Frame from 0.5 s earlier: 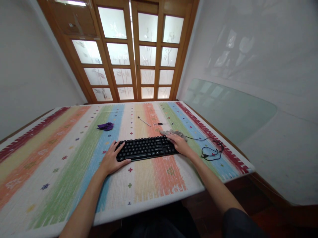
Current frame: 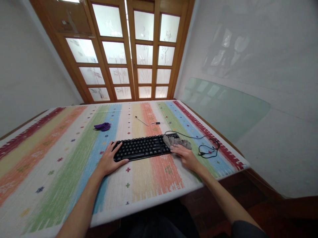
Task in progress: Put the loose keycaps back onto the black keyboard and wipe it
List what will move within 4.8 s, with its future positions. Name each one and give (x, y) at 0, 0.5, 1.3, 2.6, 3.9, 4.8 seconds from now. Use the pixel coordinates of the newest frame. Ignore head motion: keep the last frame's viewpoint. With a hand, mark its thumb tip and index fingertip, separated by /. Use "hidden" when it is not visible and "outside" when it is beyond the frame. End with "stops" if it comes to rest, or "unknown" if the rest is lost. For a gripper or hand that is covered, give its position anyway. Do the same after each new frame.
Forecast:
black keyboard: (146, 147) (146, 147) (146, 147) (146, 147) (145, 147) (152, 142)
gray cleaning cloth: (177, 142) (181, 138) (176, 147) (125, 121) (122, 122) (122, 122)
left hand: (126, 159)/(122, 144) (126, 159)/(122, 143) (129, 159)/(126, 143) (125, 125)/(124, 119) (125, 163)/(121, 139) (128, 153)/(134, 131)
right hand: (180, 154)/(170, 152) (190, 136)/(184, 132) (185, 155)/(175, 154) (175, 144)/(172, 143) (163, 158)/(155, 136) (149, 155)/(142, 135)

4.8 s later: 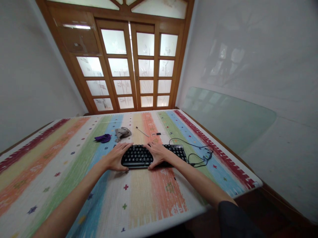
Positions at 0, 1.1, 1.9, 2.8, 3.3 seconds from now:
black keyboard: (152, 156) (173, 129) (173, 132) (175, 134) (175, 134)
black-handled wire keycap puller: (158, 134) (154, 134) (149, 133) stops
left hand: (127, 167)/(134, 144) (153, 135)/(154, 134) (147, 135)/(144, 136) (138, 153)/(136, 157) (135, 158)/(134, 161)
right hand: (149, 170)/(142, 147) (166, 131)/(173, 123) (175, 143)/(174, 135) (174, 143)/(168, 141) (171, 152)/(167, 149)

